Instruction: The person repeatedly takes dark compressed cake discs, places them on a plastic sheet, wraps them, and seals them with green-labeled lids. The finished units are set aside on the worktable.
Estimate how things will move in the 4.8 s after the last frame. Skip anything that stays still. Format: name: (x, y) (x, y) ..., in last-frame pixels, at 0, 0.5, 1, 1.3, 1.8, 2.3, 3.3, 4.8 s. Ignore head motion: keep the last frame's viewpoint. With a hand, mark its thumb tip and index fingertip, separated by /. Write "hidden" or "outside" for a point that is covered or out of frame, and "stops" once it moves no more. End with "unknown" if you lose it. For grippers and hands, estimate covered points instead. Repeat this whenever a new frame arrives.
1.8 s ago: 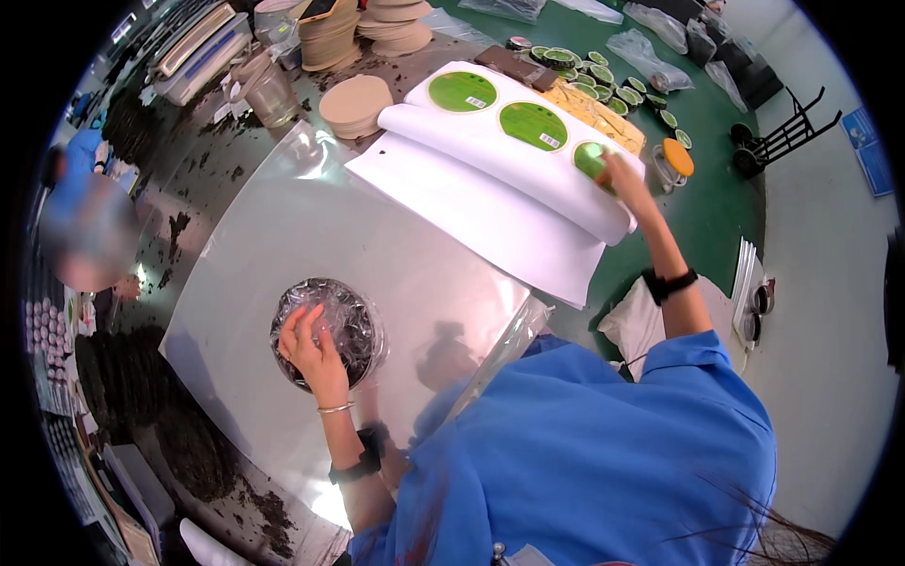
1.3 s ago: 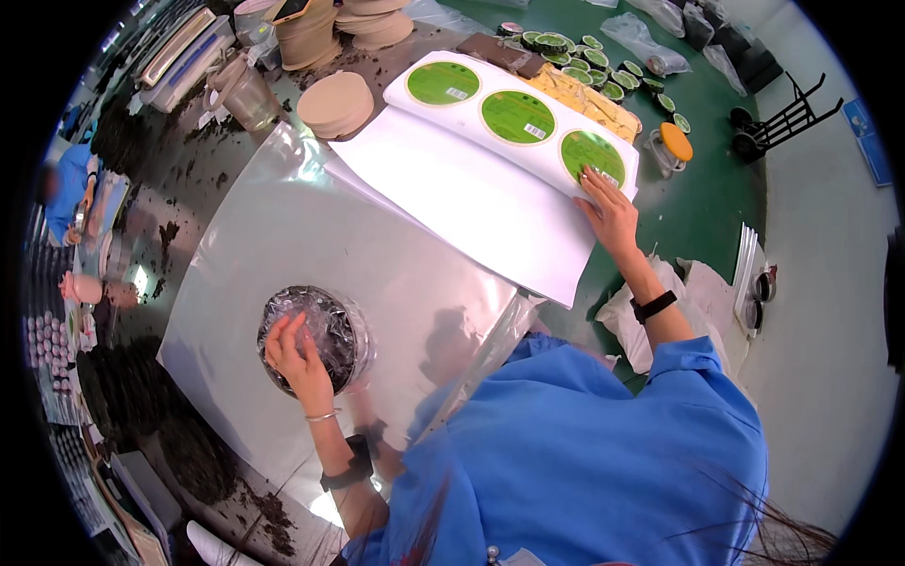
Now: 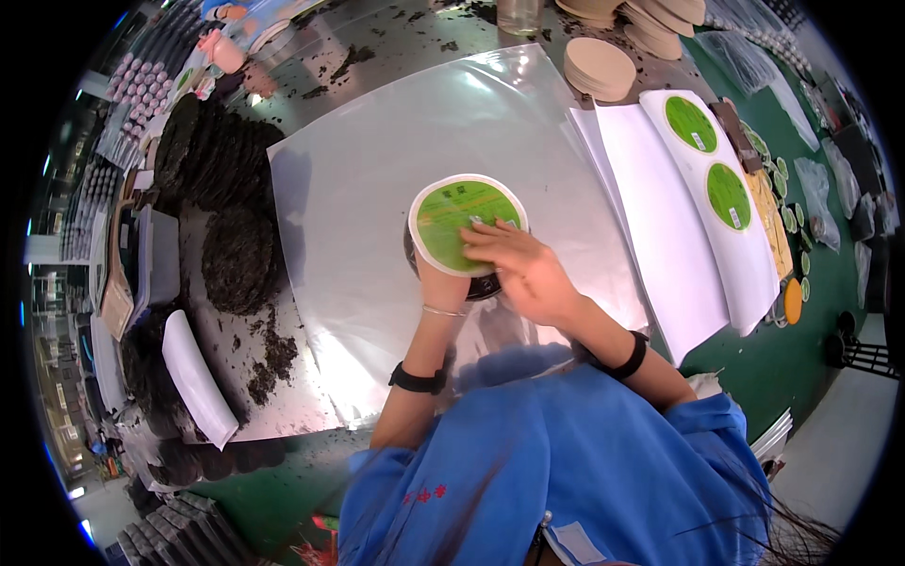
plastic-wrapped dark cake: (460, 262) (471, 241) (465, 239) (475, 235) (794, 98) hidden hidden hidden
round green label: (467, 224) (455, 231) (454, 243) (477, 239) (799, 103) hidden hidden hidden
round metal ring mold: (464, 255) (464, 255) (464, 255) (464, 255) (473, 235) (526, 296) (456, 229) (456, 229)
clear plastic wrapping sheet: hidden hidden hidden hidden hidden (582, 315) (450, 232) (450, 232)
dark compressed cake disc: (240, 259) (240, 259) (240, 259) (240, 259) (240, 259) (240, 259) (240, 259) (412, 201)
left hand: (470, 230)/(453, 208) (421, 229)/(407, 207) (411, 224)/(411, 209) (403, 233)/(420, 220) (461, 268)/(438, 238) (516, 368)/(490, 360) (343, 245)/(307, 219) (425, 244)/(413, 212)
right hand: (505, 260)/(472, 245) (446, 246)/(434, 200) (475, 227)/(483, 176) (499, 201)/(507, 168) (682, 184)/(647, 136) (560, 293)/(539, 275) (600, 83)/(607, 57) (451, 215)/(434, 190)

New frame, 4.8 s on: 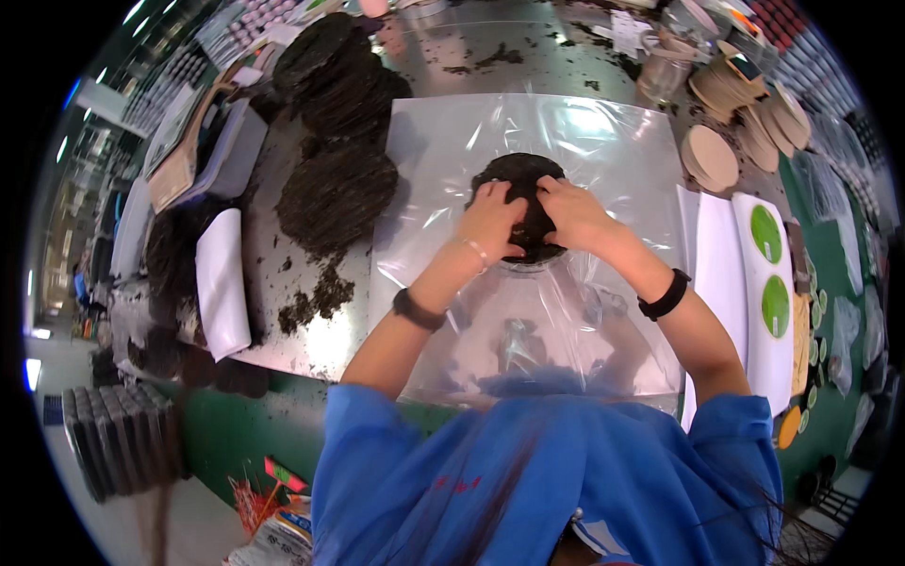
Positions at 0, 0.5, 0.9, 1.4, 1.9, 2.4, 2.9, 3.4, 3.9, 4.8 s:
clear plastic wrapping sheet: (526, 248) (526, 248) (526, 248) (526, 248) (526, 248) (541, 253) (539, 230) (579, 213) (555, 232) (565, 249)
dark compressed cake disc: (519, 207) (547, 229) (574, 236) hidden hidden hidden hidden hidden hidden hidden
dark compressed cake disc: (339, 194) (339, 194) (480, 152) (564, 238) (560, 233) (561, 234) (563, 239) (572, 247) stops
left hand: (518, 250)/(520, 216) (435, 220)/(438, 178) (437, 177)/(440, 153) (575, 283)/(605, 230) (562, 270)/(591, 227) (450, 299)/(410, 260) (465, 273)/(448, 255) (567, 246)/(569, 226) (554, 208)/(502, 158) (559, 242)/(576, 225)
right hand: (551, 234)/(545, 205) (573, 258)/(565, 223) (620, 243)/(624, 196) (602, 280)/(598, 260) (591, 280)/(597, 265) (584, 340)/(595, 294) (551, 260)/(567, 274) (605, 255)/(622, 232) (574, 259)/(583, 247) (575, 265)/(582, 253)

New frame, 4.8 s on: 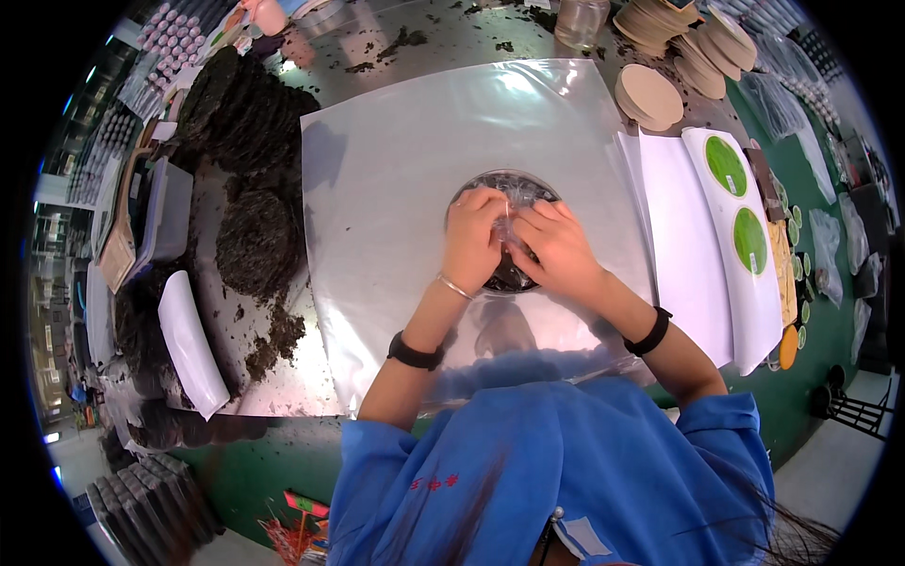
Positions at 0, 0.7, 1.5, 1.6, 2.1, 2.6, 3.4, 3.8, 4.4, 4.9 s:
round green label: (749, 241) (749, 241) (760, 242) (806, 260) (538, 205) (521, 214) (515, 227) (515, 237) (818, 204) hidden
round metal ring mold: (506, 232) (506, 232) (506, 232) (506, 232) (506, 232) (506, 232) (506, 232) (506, 232) (506, 232) (581, 338)
clear plastic wrapping sheet: (506, 229) (511, 226) (520, 223) (520, 223) (505, 247) (518, 232) (513, 230) (511, 236) (814, 203) hidden
dark compressed cake disc: (506, 232) (510, 227) (517, 226) (518, 224) (505, 244) (518, 232) (512, 230) (511, 236) (814, 203) hidden
left hand: (495, 226)/(509, 204) (519, 219)/(521, 214) (508, 220)/(512, 213) (507, 221)/(510, 215) (508, 217)/(503, 206) (492, 213)/(484, 182) (447, 203)/(461, 194) (439, 220)/(453, 213) (508, 283)/(502, 260) (560, 408)/(554, 386)
right hand: (516, 248)/(520, 233) (528, 292)/(541, 260) (775, 251)/(774, 249) (825, 268)/(819, 267) (559, 247)/(530, 229) (514, 208)/(505, 167) (536, 207)/(554, 169) (543, 222)/(549, 172) (603, 360)/(591, 289) (578, 252)/(569, 237)

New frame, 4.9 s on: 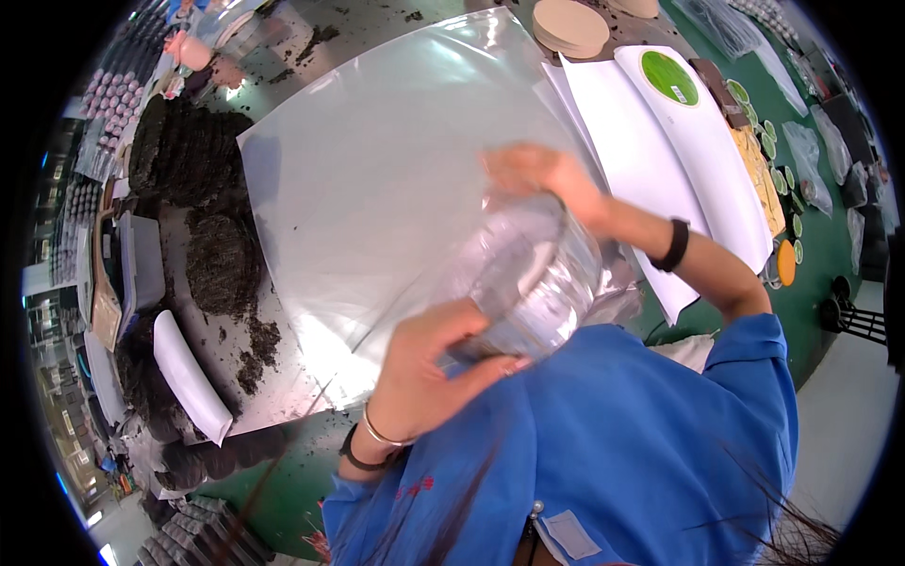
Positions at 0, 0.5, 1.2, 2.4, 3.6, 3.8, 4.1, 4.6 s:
round metal ring mold: (520, 280) (425, 200) stops
clear plastic wrapping sheet: (552, 241) (426, 203) stops
dark compressed cake disc: (223, 265) (223, 265) (218, 266) (419, 194) hidden hidden hidden hidden
dark compressed cake disc: hidden hidden hidden (279, 253) (431, 193) stops
left hand: (510, 360)/(497, 337) (470, 306)/(455, 232) (253, 254)/(222, 250) (434, 240)/(421, 202) (396, 197)/(350, 167) (463, 238)/(437, 192) (468, 231)/(470, 160) (460, 238)/(465, 168)
right hand: (510, 193)/(496, 181) (543, 282)/(533, 276) (579, 42)/(584, 35) (475, 203)/(448, 169) (510, 197)/(461, 184) (509, 210)/(467, 192) (500, 213)/(475, 190) (469, 238)/(484, 216)

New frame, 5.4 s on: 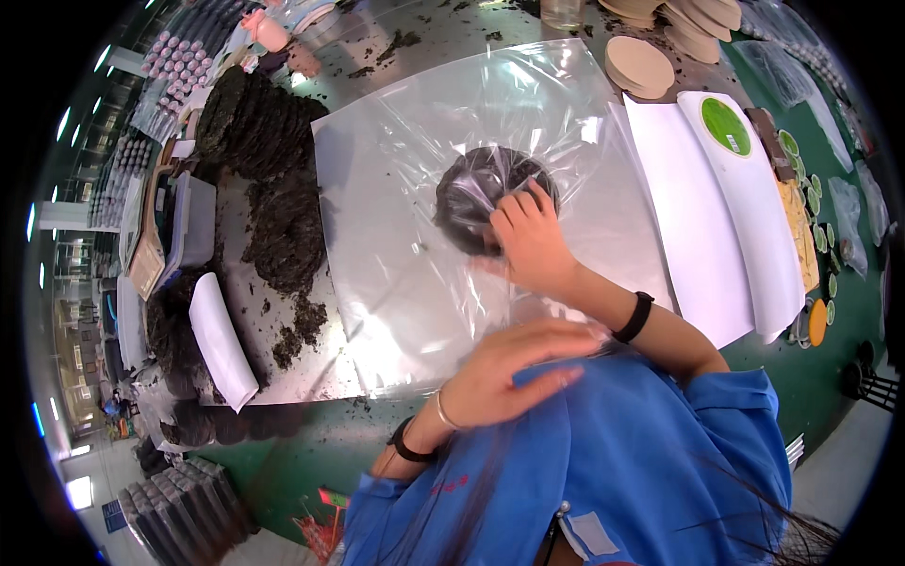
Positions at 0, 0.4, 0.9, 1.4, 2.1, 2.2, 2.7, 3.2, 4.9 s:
round green label: (724, 126) (724, 126) (724, 126) (724, 126) (724, 126) (724, 126) (724, 126) (724, 119) (503, 213)
clear plastic wrapping sheet: (481, 198) (477, 183) (520, 158) (488, 181) (516, 212) (512, 211) (510, 213) stops
dark compressed cake disc: (496, 201) (505, 206) (517, 216) (513, 218) (516, 215) (513, 214) (508, 217) stops
left hand: (559, 364)/(576, 328) (469, 226)/(377, 205) (522, 214)/(516, 168) (480, 153)/(469, 134) (507, 205)/(505, 177) (508, 201)/(507, 179) (511, 214)/(523, 196) (511, 211)/(523, 197) (459, 197)/(453, 186)
right hand: (487, 253)/(493, 219) (498, 233)/(515, 228) (546, 200)/(565, 156) (517, 228)/(531, 208) (512, 207)/(514, 199) (518, 206)/(520, 188) (588, 195)/(604, 161) (704, 137)/(711, 140) (507, 218)/(519, 168)

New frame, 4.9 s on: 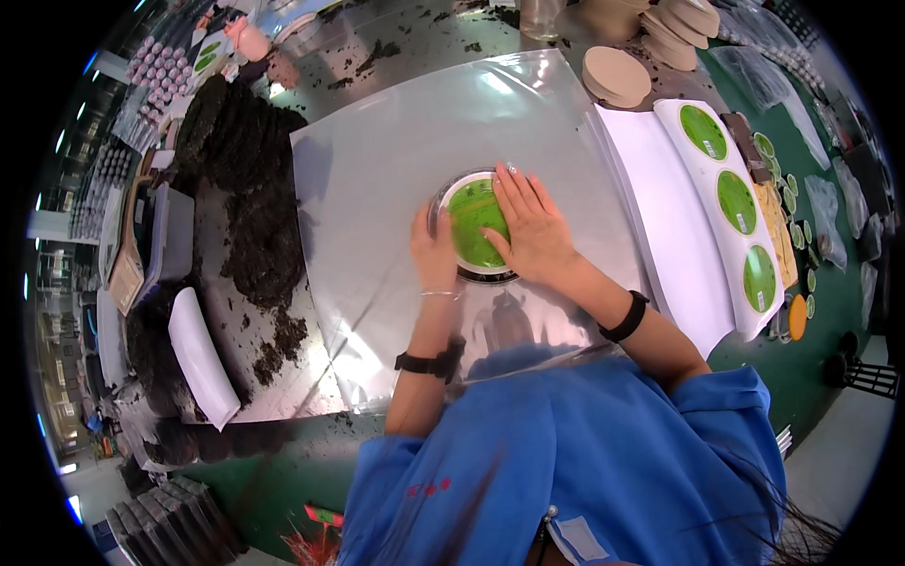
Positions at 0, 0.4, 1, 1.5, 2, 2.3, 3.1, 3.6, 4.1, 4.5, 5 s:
round green label: (484, 224) (503, 222) (820, 140) hidden hidden hidden hidden hidden hidden hidden hidden
round metal ring mold: (485, 228) (485, 228) (485, 228) (534, 294) (467, 210) stops
clear plastic wrapping sheet: (484, 226) (492, 226) (815, 140) hidden hidden hidden hidden hidden hidden hidden hidden
clear plastic wrapping sheet: hidden hidden hidden (595, 303) (474, 222) (464, 230) stops
dark compressed cake disc: (484, 226) (492, 226) (815, 140) hidden hidden hidden hidden hidden hidden hidden hidden
dark compressed cake disc: (263, 255) (263, 255) (263, 255) (263, 255) (263, 255) (263, 255) (268, 250) (263, 247) (285, 181) (470, 200) (470, 209)
dark compressed cake disc: hidden hidden hidden hidden hidden hidden hidden hidden (291, 224) (283, 256) (283, 256)
tan cardboard disc: (617, 72) (617, 72) (617, 72) (617, 72) (617, 72) (613, 71) (479, 159) (459, 213) (467, 209) hidden hidden
left hand: (438, 208)/(432, 197) (426, 219)/(444, 207) (496, 276)/(484, 245) (544, 371)/(513, 352) (517, 325)/(514, 244) (463, 282)/(428, 228) (262, 261)/(230, 264) (263, 265)/(222, 263) (280, 203)/(248, 186) (456, 232)/(430, 192) (467, 246)/(462, 203)
right hand: (487, 228)/(498, 178) (511, 205)/(522, 163) (657, 251)/(638, 184) (568, 255)/(552, 237) (576, 299)/(557, 287) (603, 123)/(602, 97) (536, 197)/(528, 185) (515, 217)/(510, 211) (531, 186)/(524, 174) (494, 218)/(491, 181) (490, 234)/(481, 193)

